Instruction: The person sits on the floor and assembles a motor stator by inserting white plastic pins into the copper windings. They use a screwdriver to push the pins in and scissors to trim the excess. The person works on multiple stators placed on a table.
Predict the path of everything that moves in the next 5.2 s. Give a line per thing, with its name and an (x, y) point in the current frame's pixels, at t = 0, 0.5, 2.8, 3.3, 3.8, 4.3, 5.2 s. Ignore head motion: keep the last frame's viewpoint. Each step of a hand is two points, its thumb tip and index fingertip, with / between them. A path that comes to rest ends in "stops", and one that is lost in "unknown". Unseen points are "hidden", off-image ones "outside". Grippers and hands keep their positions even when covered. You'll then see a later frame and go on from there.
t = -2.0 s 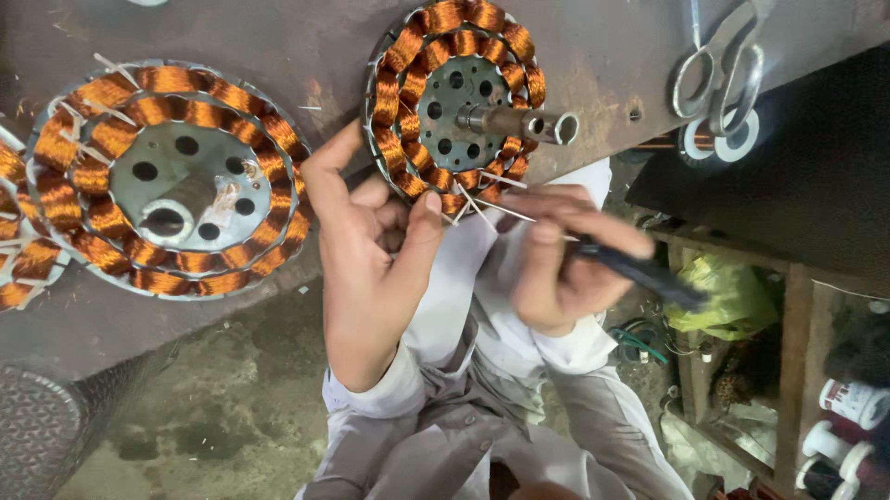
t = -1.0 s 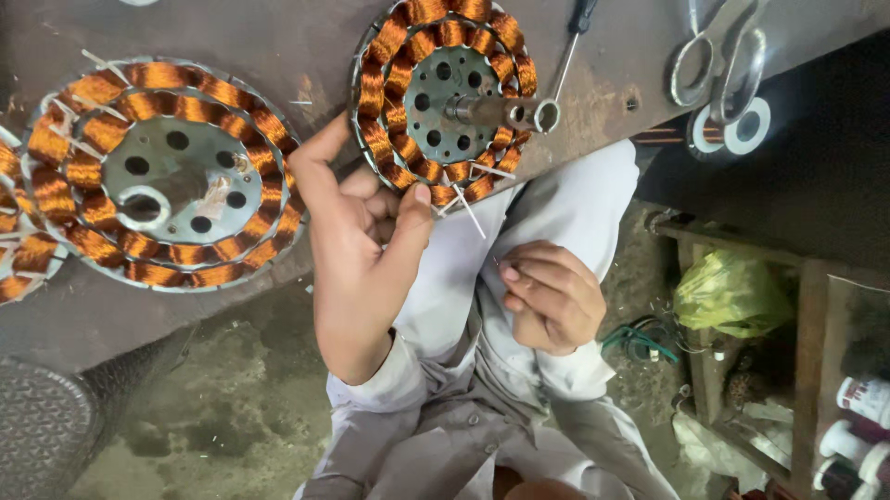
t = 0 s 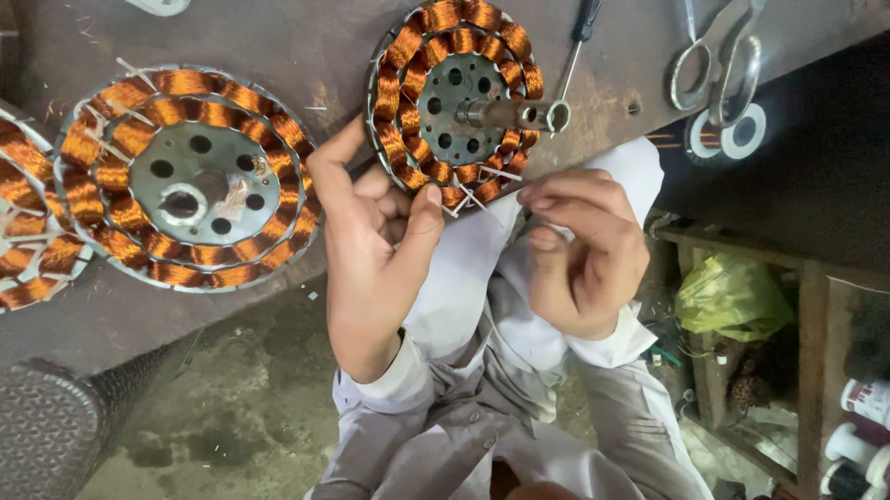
black-handled screwdriver: (584, 31) (584, 31) hidden hidden hidden (631, 69) (616, 208)
white plastic pin sleeve: (470, 196) (465, 189) (453, 185) stops
left hand: (433, 197)/(368, 125) (433, 201)/(367, 126) (402, 167)/(328, 99) (393, 181)/(311, 120) (396, 174)/(299, 107) (382, 208)/(305, 158) (433, 177)/(428, 184)
right hand: (536, 217)/(556, 201) (494, 214)/(486, 190) unknown

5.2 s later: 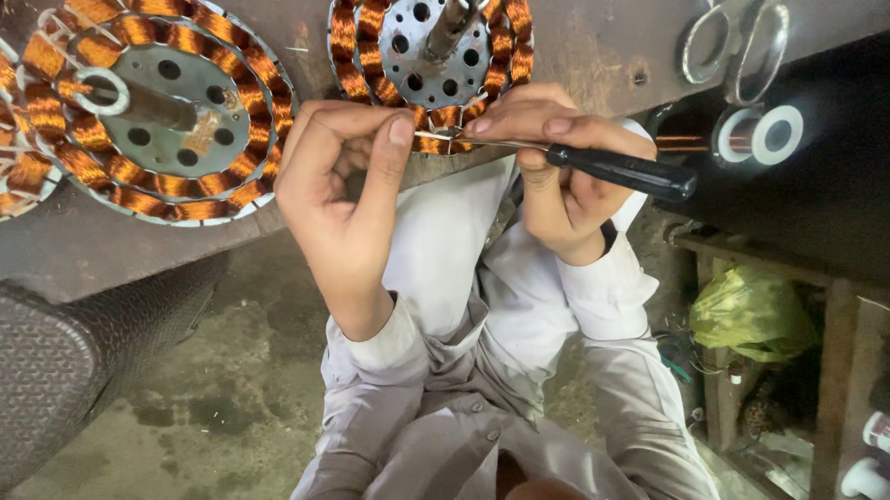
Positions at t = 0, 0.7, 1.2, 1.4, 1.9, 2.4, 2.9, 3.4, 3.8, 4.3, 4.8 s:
black-handled screwdriver: (584, 160) (578, 152) (553, 114) (557, 105) (577, 103) (560, 98) (529, 130) (520, 128) (501, 174) (553, 136) (495, 166)
left hand: (401, 124)/(398, 133) (439, 168)/(419, 115) (425, 161)/(415, 110) (426, 162)/(416, 113) (423, 160)/(415, 112) (426, 161)/(412, 112) (419, 158)/(399, 96) (425, 172)/(405, 108) (411, 173)/(390, 97) (378, 88)/(324, 56) (385, 96)/(338, 40)
right hand: (532, 157)/(568, 129) (513, 158)/(541, 131) (484, 130)/(508, 110) (490, 122)/(519, 100) (511, 122)/(537, 99) (495, 118)/(521, 95) (464, 133)/(490, 143) (460, 141)/(475, 117) (479, 194)/(521, 136) (515, 117)/(587, 93) (462, 160)/(520, 164)

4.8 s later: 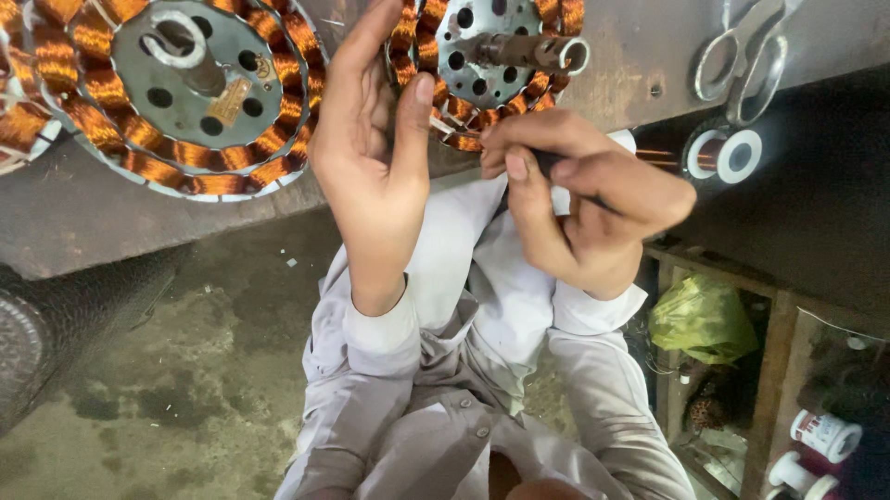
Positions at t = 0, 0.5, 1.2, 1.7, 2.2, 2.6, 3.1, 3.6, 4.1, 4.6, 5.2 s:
small copper-wound stator with shaft: (484, 56) (483, 50) (495, 38) (492, 31) (490, 32) (498, 20) (491, 2) outside (496, 22) (490, 30) (491, 23)
black-handled screwdriver: (545, 164) (550, 192) (583, 171) (571, 156) (542, 165) (544, 143) (568, 119) outside (723, 49) (621, 5) (621, 5)
left hand: (421, 84)/(380, 20) (422, 80)/(375, 16) (429, 92)/(386, 33) (451, 117)/(385, 34) (436, 102)/(384, 23) (440, 95)/(387, 10) (439, 56)/outside (444, 61)/outside (447, 95)/(397, 20) (437, 103)/(395, 38) (437, 99)/(396, 37)
right hand: (506, 155)/(577, 164) (514, 167)/(594, 199) (544, 146)/(617, 165) (531, 142)/(608, 138) (497, 143)/(551, 127) (511, 129)/(563, 118) (528, 94)/(580, 119) (523, 28)/outside (693, 83)/(820, 33) (631, 54)/(636, 50) (507, 113)/(530, 87)

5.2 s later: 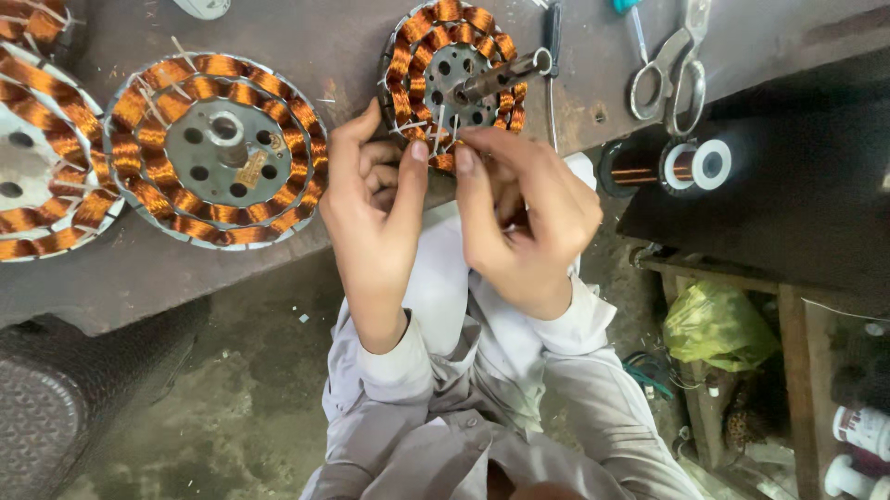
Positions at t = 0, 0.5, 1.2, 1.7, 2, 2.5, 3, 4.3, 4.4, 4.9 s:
white plastic pin sleeve: (439, 128) (446, 133) (454, 139) (452, 157) (454, 165) (443, 154) hidden (434, 155) stops
right hand: (473, 151)/(486, 130) (457, 125)/(461, 111) (486, 153)/(496, 148) (522, 167)/(537, 148) (505, 179)/(528, 159) (463, 172)/(457, 148) (462, 165)/(443, 143) (457, 161)/(442, 143) (451, 159)/(436, 139) (461, 159)/(459, 138)

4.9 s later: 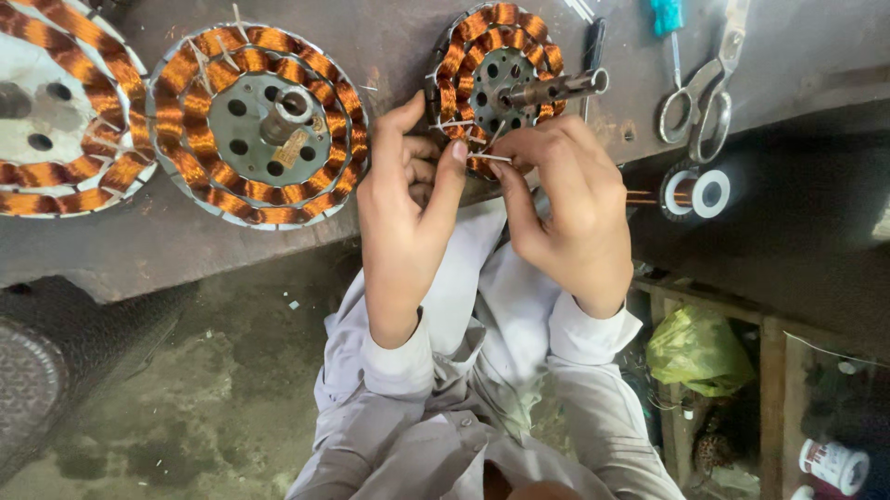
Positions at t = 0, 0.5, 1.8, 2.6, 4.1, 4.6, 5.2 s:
white plastic pin sleeve: (491, 157) (492, 156) (492, 128) stops
left hand: (460, 150)/(421, 99) (461, 151)/(425, 108) (457, 117)/(450, 92) (453, 108)/(443, 95) (450, 129)/(423, 104) (450, 179)/(433, 163) (468, 169)/(458, 154)
right hand: (504, 167)/(509, 145) (489, 167)/(508, 136) (464, 208)/(492, 174) (459, 199)/(465, 178) (615, 41)/(626, 44) outside outside

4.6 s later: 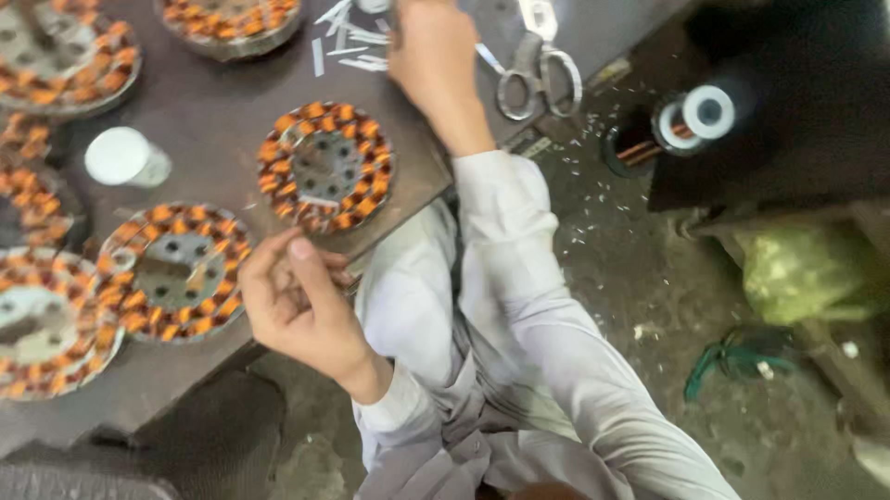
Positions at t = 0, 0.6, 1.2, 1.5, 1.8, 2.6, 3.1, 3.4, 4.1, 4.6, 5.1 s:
black-handled screwdriver: hidden hidden (392, 99) (384, 60) (444, 78) (399, 144) (399, 159) (403, 156) (421, 163) (410, 149) (402, 159)
left hand: (299, 242)/(286, 236) (324, 226)/(316, 218) (288, 223)/(248, 204) (299, 216)/(238, 194) (309, 214)/(245, 193) (312, 214)/(273, 193) (314, 210)/(282, 192) (311, 209)/(286, 190) (313, 211)/(286, 191) (309, 207)/(283, 187) (317, 212)/(291, 188)
right hand: (384, 16)/outside (382, 22)/(390, 8) (392, 121)/(408, 101) (392, 85)/(400, 60) (423, 97)/(443, 58) (357, 168)/(360, 155) (356, 181)/(362, 167) (358, 176)/(369, 164) (362, 186)/(370, 162) (354, 188)/(368, 164) (348, 194)/(367, 181)

